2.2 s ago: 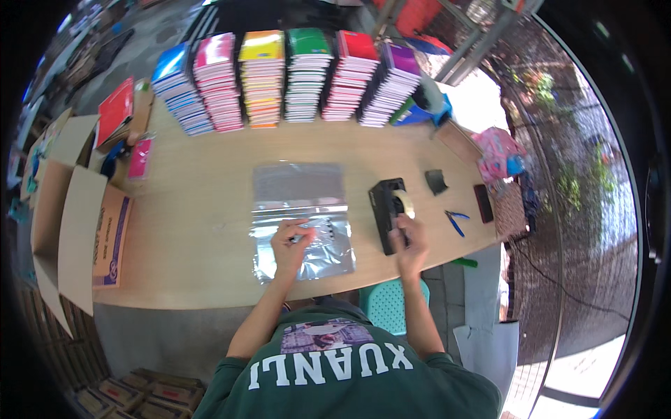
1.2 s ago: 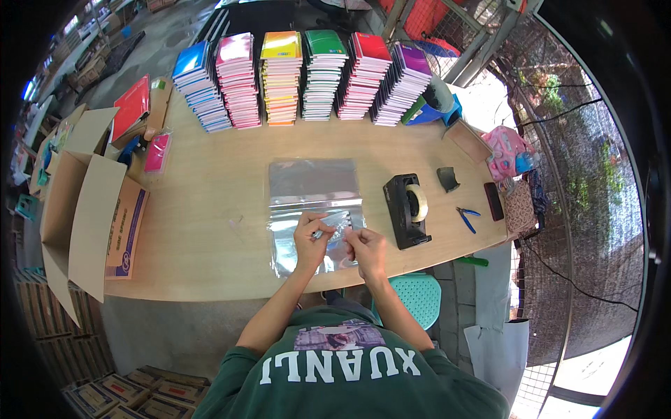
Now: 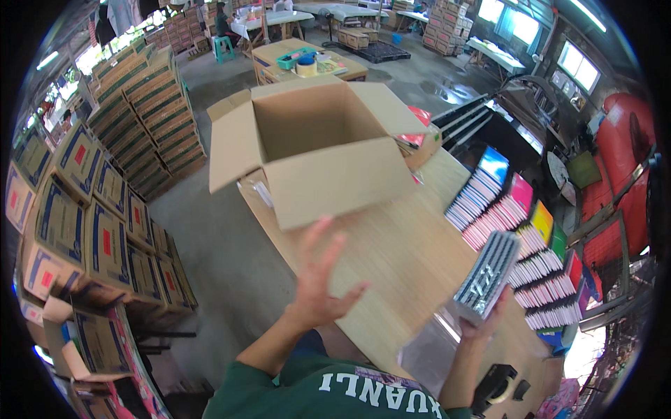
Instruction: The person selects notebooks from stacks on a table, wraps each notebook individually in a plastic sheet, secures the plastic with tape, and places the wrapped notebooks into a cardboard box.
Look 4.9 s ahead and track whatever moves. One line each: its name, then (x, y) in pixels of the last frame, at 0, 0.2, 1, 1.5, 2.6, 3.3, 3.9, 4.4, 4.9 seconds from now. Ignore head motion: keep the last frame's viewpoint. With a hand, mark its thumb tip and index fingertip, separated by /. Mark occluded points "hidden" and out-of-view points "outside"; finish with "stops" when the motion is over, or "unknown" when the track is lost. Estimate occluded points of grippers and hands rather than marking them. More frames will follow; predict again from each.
plastic-wrapped notebook bundle with purple cover: (485, 277) (438, 163) (285, 184) (286, 163) stops
stack of assorted spiral notebooks: hidden hidden hidden hidden (488, 164) (490, 155) (493, 182) (503, 192) (510, 195)
pink spiral notebooks: hidden hidden hidden hidden (525, 191) (525, 191) (532, 191) (541, 188) (522, 188)
left hand: (366, 283)/(343, 234) (291, 197)/(263, 152) (285, 212)/(273, 200) (280, 214)/(267, 200) (476, 161)/(465, 154) (488, 145)/(486, 150) (491, 175)/(491, 174) (501, 184)/(502, 183) (504, 179)/(509, 183)
right hand: (505, 291)/(488, 271) (452, 161)/(462, 141) (284, 182)/(298, 167) (283, 162)/(287, 150) (524, 203)/(525, 200) (508, 153)/(507, 157) (532, 190)/(541, 186) (540, 190)/(538, 187) (522, 184)/(522, 178)

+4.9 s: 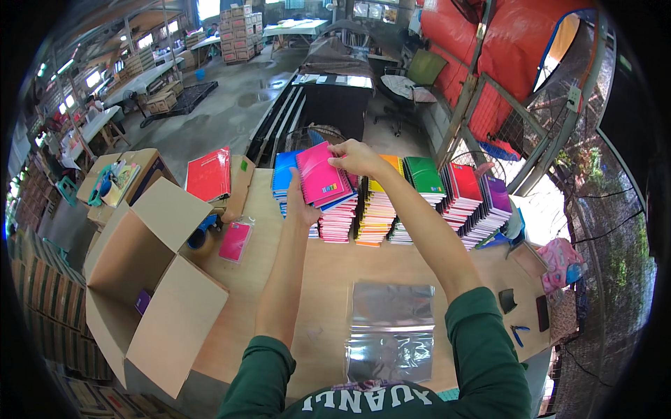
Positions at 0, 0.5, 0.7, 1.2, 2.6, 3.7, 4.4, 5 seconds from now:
stack of assorted spiral notebooks: (326, 179) (271, 208) (260, 223) (339, 234) (375, 239) (383, 265) (402, 274) (411, 324)
green spiral notebook: (425, 174) (425, 174) (425, 174) (425, 174) (416, 191) (385, 266) hidden hidden
red spiral notebook: (465, 182) (465, 182) (465, 182) (465, 182) (465, 182) (470, 168) (403, 270) hidden
purple spiral notebook: (497, 195) (497, 195) (497, 195) (497, 195) (497, 195) hidden (499, 192) (415, 328)
left hand: (308, 170)/(319, 166) (257, 209)/(267, 200) (246, 225)/(255, 214) (328, 232)/(332, 221) (367, 230)/(372, 225) (381, 256)/(381, 246) (402, 275)/(402, 264) (391, 298)/(409, 299)
right hand: (330, 158)/(329, 150) (337, 158)/(348, 161) (338, 166)/(351, 158) (378, 204)/(387, 175) (438, 208)/(435, 196) (479, 188)/(484, 168) (499, 210)/(502, 195) (446, 306)/(441, 308)

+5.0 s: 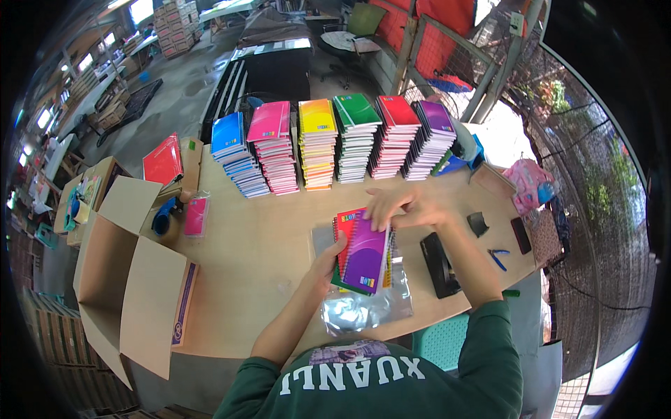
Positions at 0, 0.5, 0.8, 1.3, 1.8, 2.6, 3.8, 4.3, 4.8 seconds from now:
stack of assorted spiral notebooks: (363, 251) (359, 292) (381, 333) (392, 273) (368, 273) (368, 280) (367, 278) (378, 272) (360, 267)
left hand: (339, 230)/(362, 231) (355, 298)/(359, 280) (347, 349)/(393, 343) (388, 300)/(377, 261) (376, 295)/(349, 262) (372, 298)/(355, 270) (364, 289)/(353, 267) (338, 293)/(323, 254) (331, 293)/(321, 247)
right hand: (392, 226)/(385, 227) (390, 257)/(393, 234) (395, 317)/(369, 308) (389, 297)/(398, 263) (371, 296)/(377, 251) (367, 301)/(372, 264) (361, 295)/(371, 262) (374, 275)/(377, 256) (351, 272)/(353, 252)

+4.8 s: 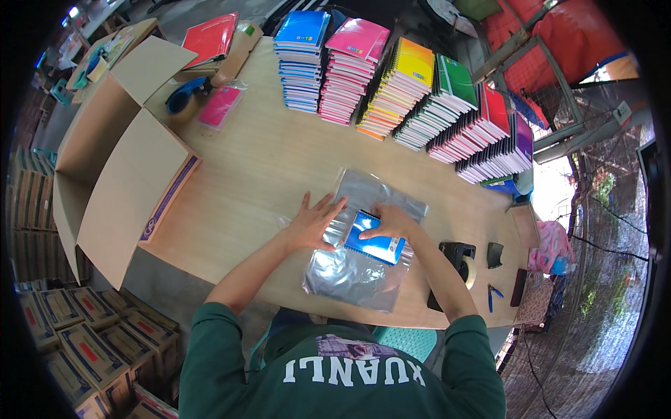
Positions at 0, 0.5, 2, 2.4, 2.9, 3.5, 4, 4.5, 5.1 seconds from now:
left hand: (331, 249)/(345, 197) (336, 254)/(346, 232) (338, 279)/(338, 275) (339, 283)/(339, 279) (372, 287)/(383, 270) (379, 282)/(392, 256) (374, 288)/(384, 260) stops
right hand: (363, 238)/(373, 216) (402, 247)/(397, 250) (356, 297)/(365, 282) (372, 299)/(369, 291) (416, 250)/(417, 250) (373, 203)/(379, 216) (375, 207)/(378, 222) (378, 214)/(382, 222) (392, 203)/(393, 200)

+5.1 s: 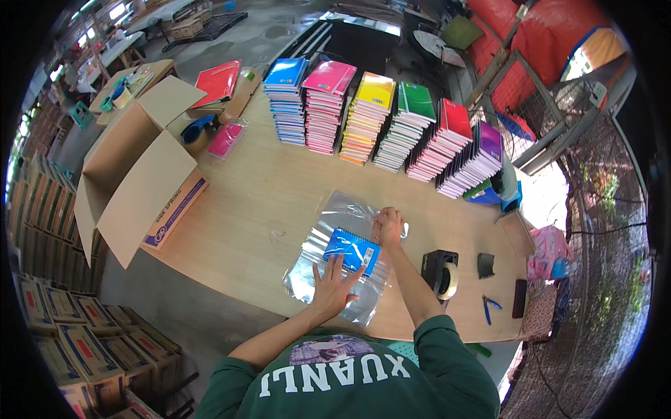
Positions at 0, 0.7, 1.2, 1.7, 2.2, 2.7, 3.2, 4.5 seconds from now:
right hand: (376, 223)/(377, 219) (371, 217)/(373, 214) (370, 226)/(371, 224) (363, 237)/(360, 232) (356, 253)/(354, 249) (350, 260)/(351, 250) (363, 266)/(361, 245) (395, 311)/(393, 309)

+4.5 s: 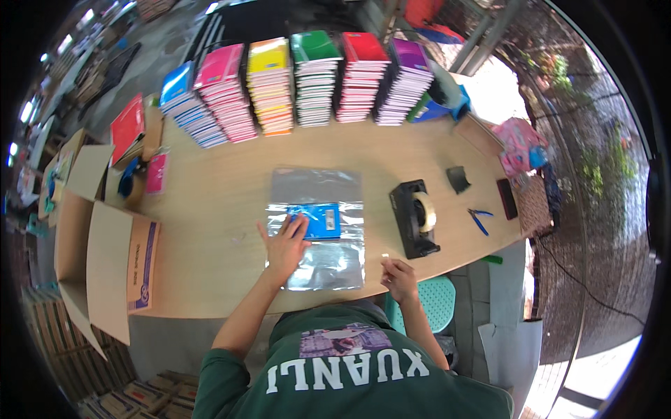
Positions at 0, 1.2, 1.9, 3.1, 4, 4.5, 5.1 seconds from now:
stack of assorted spiral notebooks: (313, 221) (326, 224) (324, 229) (320, 227) (321, 224) (326, 224) (327, 224)
piece of clear tape: hidden hidden hidden hidden hidden (430, 239) (335, 227)
left hand: (308, 244)/(306, 220) (331, 249)/(295, 221) (315, 262)/(319, 240) (337, 263)/(324, 240) (326, 231)/(324, 224) (326, 229)/(322, 227) (329, 231)/(324, 230)
right hand: (384, 261)/(382, 259) (323, 248)/(334, 203) (357, 225)/(349, 223) (327, 230)/(328, 181) (347, 238)/(343, 228) (432, 241)/(434, 243) (341, 231)/(368, 203)

